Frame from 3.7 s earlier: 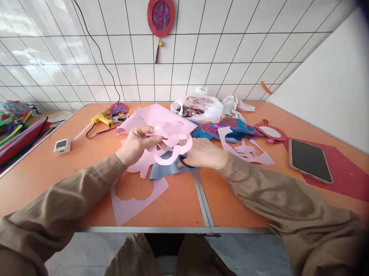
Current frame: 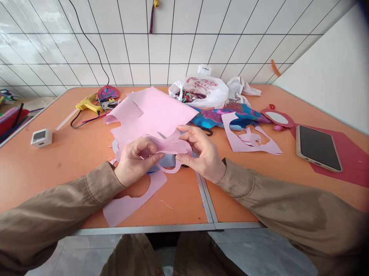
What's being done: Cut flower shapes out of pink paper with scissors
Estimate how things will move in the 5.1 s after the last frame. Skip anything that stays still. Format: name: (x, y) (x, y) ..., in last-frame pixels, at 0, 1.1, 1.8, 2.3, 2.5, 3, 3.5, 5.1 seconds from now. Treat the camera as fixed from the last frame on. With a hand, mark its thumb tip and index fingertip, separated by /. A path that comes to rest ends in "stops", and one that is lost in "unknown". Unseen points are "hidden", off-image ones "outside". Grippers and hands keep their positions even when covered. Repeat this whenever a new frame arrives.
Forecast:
pink paper flower cutout: (170, 148) (168, 144) (162, 132) (167, 127) (167, 127) (159, 124) (162, 128) (173, 137)
black-handled scissors: (184, 163) (184, 163) (181, 152) (180, 150) (181, 150) (189, 127) (194, 123) hidden
left hand: (165, 153)/(154, 159) (164, 144)/(151, 141) (148, 130)/(152, 124) (151, 134)/(153, 125) (150, 134)/(152, 125) (144, 130)/(143, 121) (146, 134)/(146, 122) (166, 155)/(169, 145)
right hand: (173, 157)/(175, 129) (187, 131)/(181, 126) (183, 157)/(181, 144) (180, 153)/(182, 147) (183, 153)/(183, 147) (192, 138)/(186, 121) (202, 129)/(190, 119) unknown

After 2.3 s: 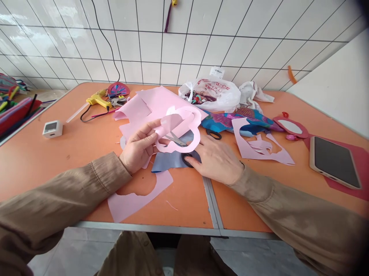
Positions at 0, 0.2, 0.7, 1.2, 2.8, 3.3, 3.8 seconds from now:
pink paper flower cutout: (177, 127) (177, 127) (168, 124) (171, 128) (183, 138) (182, 146) (177, 145)
black-handled scissors: (187, 151) (188, 151) (198, 129) (205, 125) hidden (207, 129) (204, 135)
left hand: (161, 133)/(163, 124) (160, 133)/(162, 123) (153, 128)/(153, 120) (155, 132)/(156, 120) (175, 156)/(178, 145) (172, 155)/(170, 133) (171, 151)/(166, 149)
right hand: (186, 155)/(189, 148) (189, 154)/(190, 149) (201, 140)/(196, 123) (212, 132)/(200, 120) unknown

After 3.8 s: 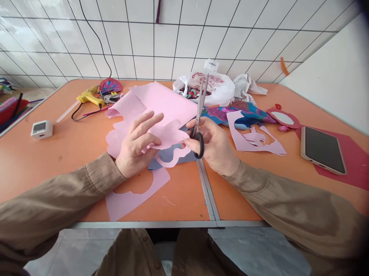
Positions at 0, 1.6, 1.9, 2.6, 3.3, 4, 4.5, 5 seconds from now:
pink paper flower cutout: (171, 140) hidden (152, 128) (162, 137) stops
black-handled scissors: (197, 129) (211, 137) (199, 147) (199, 144) (197, 145) stops
right hand: (182, 142)/(188, 128) (224, 155)/(198, 147) (210, 155)/(191, 158) (206, 152)/(187, 157) (200, 155)/(185, 156) (199, 153)/(187, 155) (198, 155)/(188, 155) (197, 156)/(189, 155)

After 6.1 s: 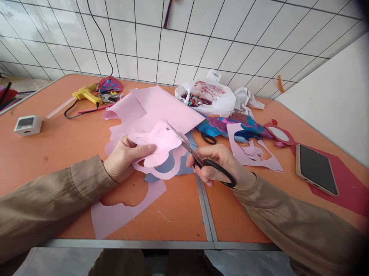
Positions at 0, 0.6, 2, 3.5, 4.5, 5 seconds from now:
pink paper flower cutout: (161, 147) (160, 146) (158, 144) (153, 144) (152, 137) (153, 138)
left hand: (161, 147)/(154, 157) (161, 147)/(152, 157) (155, 144)/(146, 149) (154, 142)/(145, 148) (151, 135)/(147, 147) (152, 136)/(146, 149)
right hand: (197, 173)/(189, 168) (194, 173)/(189, 167) (191, 173)/(189, 171) (191, 173)/(188, 172) (204, 167)/(189, 173) (206, 167)/(191, 172)

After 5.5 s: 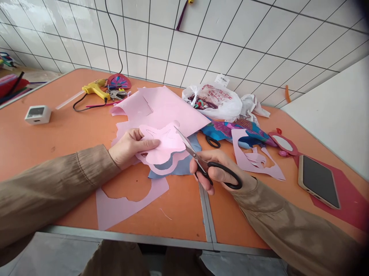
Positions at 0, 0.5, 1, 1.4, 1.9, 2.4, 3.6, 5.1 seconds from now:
black-handled scissors: (201, 161) (199, 164) (198, 164) (198, 163) (198, 163) (197, 164) (197, 166) (194, 168)
left hand: (165, 143)/(160, 148) (165, 146)/(158, 150) (165, 149)/(160, 150) (167, 149)/(160, 153) (166, 149)/(159, 151) (165, 148)/(158, 150) (161, 146)/(156, 146) (160, 138)/(151, 146)
right hand: (208, 171)/(193, 173) (203, 175)/(193, 174) (202, 175)/(190, 175) (203, 174)/(190, 173) (199, 175)/(191, 173) (198, 177)/(191, 175) (194, 180)/(192, 177) (189, 183)/(192, 180)

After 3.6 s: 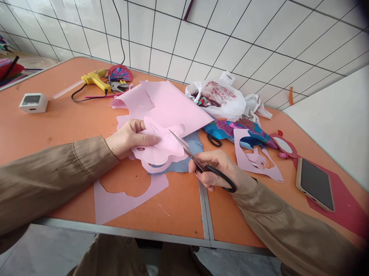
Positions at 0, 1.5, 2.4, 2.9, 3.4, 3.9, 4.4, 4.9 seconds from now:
left hand: (162, 141)/(157, 142) (162, 133)/(152, 141) (163, 129)/(157, 140) (164, 133)/(157, 137) (164, 135)/(158, 135) (161, 135)/(156, 133) stops
right hand: (196, 178)/(193, 174) (191, 180)/(192, 177) (190, 175)/(191, 172) (188, 175)/(190, 172) (187, 174)/(191, 174) (188, 178)/(189, 176) (187, 181)/(189, 177) (186, 180)/(189, 176)

